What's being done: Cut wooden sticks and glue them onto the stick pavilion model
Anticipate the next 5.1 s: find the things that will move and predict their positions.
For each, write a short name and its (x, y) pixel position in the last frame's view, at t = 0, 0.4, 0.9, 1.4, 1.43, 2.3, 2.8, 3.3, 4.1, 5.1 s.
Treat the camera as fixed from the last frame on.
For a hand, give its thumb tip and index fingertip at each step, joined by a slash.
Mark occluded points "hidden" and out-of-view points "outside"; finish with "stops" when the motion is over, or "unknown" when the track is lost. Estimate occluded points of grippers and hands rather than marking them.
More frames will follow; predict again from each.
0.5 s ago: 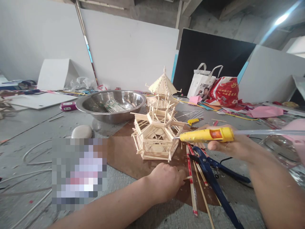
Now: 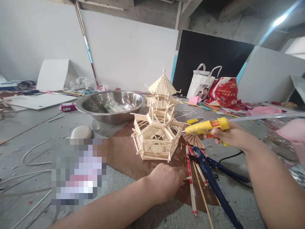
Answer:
yellow hot glue gun: (213, 126) (205, 129) (204, 134) stops
short wooden stick piece: (188, 178) (189, 177) (185, 156) (194, 158) (195, 159) (179, 130) (172, 133) (170, 133) stops
left hand: (182, 185)/(179, 180) (184, 183)/(182, 180) (192, 160)/(193, 171) (192, 159)/(197, 172) (193, 159)/(197, 173) (183, 168)/(184, 167) (182, 167)/(176, 171) stops
right hand: (207, 131)/(206, 135) (205, 121)/(207, 132) (201, 129)/(203, 132) (197, 156)/(195, 158) (199, 158)/(196, 159) (190, 136)/(186, 135) (183, 140)/(177, 138) (180, 142)/(175, 138) (177, 142)/(173, 139) (177, 143)/(172, 139)

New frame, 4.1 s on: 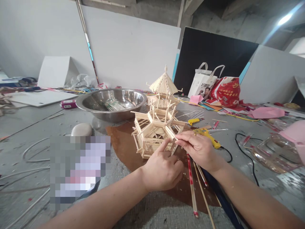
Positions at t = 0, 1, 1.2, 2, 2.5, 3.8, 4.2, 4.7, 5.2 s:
left hand: (182, 169)/(176, 172) (182, 169)/(175, 171) (183, 169)/(176, 171) (183, 169)/(176, 170) (183, 168)/(176, 170) (174, 181)/(168, 182) (157, 164)/(156, 166) (153, 166)/(155, 162) (140, 149)/(139, 147)
right hand: (179, 141)/(174, 139) (178, 142)/(173, 139) (178, 142)/(173, 139) (178, 142)/(173, 138) (177, 143)/(173, 139) (193, 125)/(189, 123) (183, 138)/(179, 140) (180, 159)/(175, 154) (178, 167)/(173, 150)

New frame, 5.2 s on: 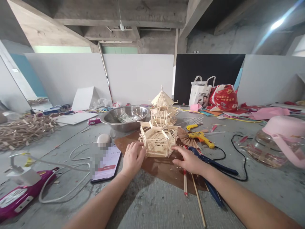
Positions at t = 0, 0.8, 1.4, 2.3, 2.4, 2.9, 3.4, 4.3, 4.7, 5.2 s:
hexagonal stick pavilion base: (159, 138) (158, 140) (161, 145) stops
left hand: (144, 148)/(144, 146) (151, 154)/(150, 145) (151, 157)/(154, 154) (147, 155)/(152, 151) (147, 155)/(152, 151) (147, 154)/(152, 151) (147, 154)/(153, 152) (149, 155)/(153, 152) (149, 156)/(153, 153) (150, 157)/(153, 157)
right hand: (174, 161)/(170, 149) (176, 157)/(173, 150) (179, 149)/(182, 153) (178, 154)/(183, 159) (178, 154)/(183, 159) (193, 139)/(196, 146) (188, 145)/(183, 143) (190, 148)/(187, 152) (192, 134)/(190, 134) (176, 119)/(173, 116)

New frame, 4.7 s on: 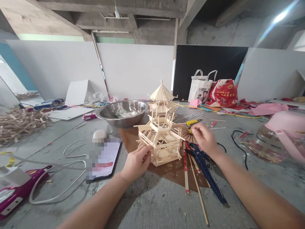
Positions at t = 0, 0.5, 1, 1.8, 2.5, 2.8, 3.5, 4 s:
left hand: (148, 153)/(152, 150) (149, 154)/(152, 154) (149, 156)/(150, 158) stops
right hand: (193, 130)/(191, 130) (176, 115)/(173, 111) (167, 112)/(164, 111) (170, 104)/(169, 103) (172, 101)/(171, 101) (173, 101)/(171, 102) (172, 107)/(170, 107) (170, 106)/(169, 107)

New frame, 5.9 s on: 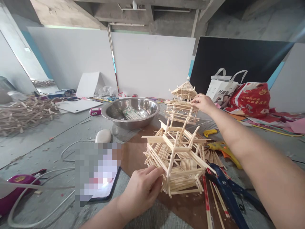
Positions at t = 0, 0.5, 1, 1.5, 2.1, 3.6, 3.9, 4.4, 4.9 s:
right hand: (191, 103)/(189, 103) (194, 102)/(191, 102) (196, 103)/(194, 103) (196, 104)/(196, 104) (196, 107)/(194, 107) (193, 105)/(190, 106) (192, 109)/(190, 109) (187, 112)/(186, 113) (185, 119)/(183, 117)

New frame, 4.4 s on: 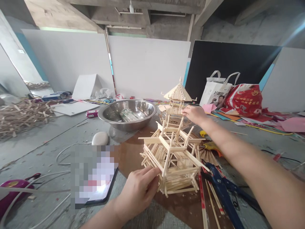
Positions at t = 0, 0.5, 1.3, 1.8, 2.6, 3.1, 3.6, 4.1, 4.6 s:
blue-handled cutters: (220, 184) (220, 184) (220, 184) (227, 196) (243, 182) stops
chopsticks in red-printed wrapper: (203, 200) (203, 200) (203, 200) (203, 200) (203, 200) (204, 199) (188, 216) (196, 202) (210, 187)
left hand: (157, 178)/(157, 185) (157, 178)/(158, 184) (153, 169)/(155, 165) (153, 166)/(146, 175) (155, 168)/(153, 170) (156, 172)/(155, 173) outside/(186, 209) (188, 207)/(188, 205) (189, 203)/(186, 211)
right hand: (183, 113)/(182, 114) (181, 120)/(180, 118) (216, 163)/(212, 163) (220, 183)/(213, 176) (211, 185)/(197, 185) (208, 187)/(205, 191) (214, 205)/(202, 198) (210, 201)/(199, 194) (232, 170)/(227, 158)

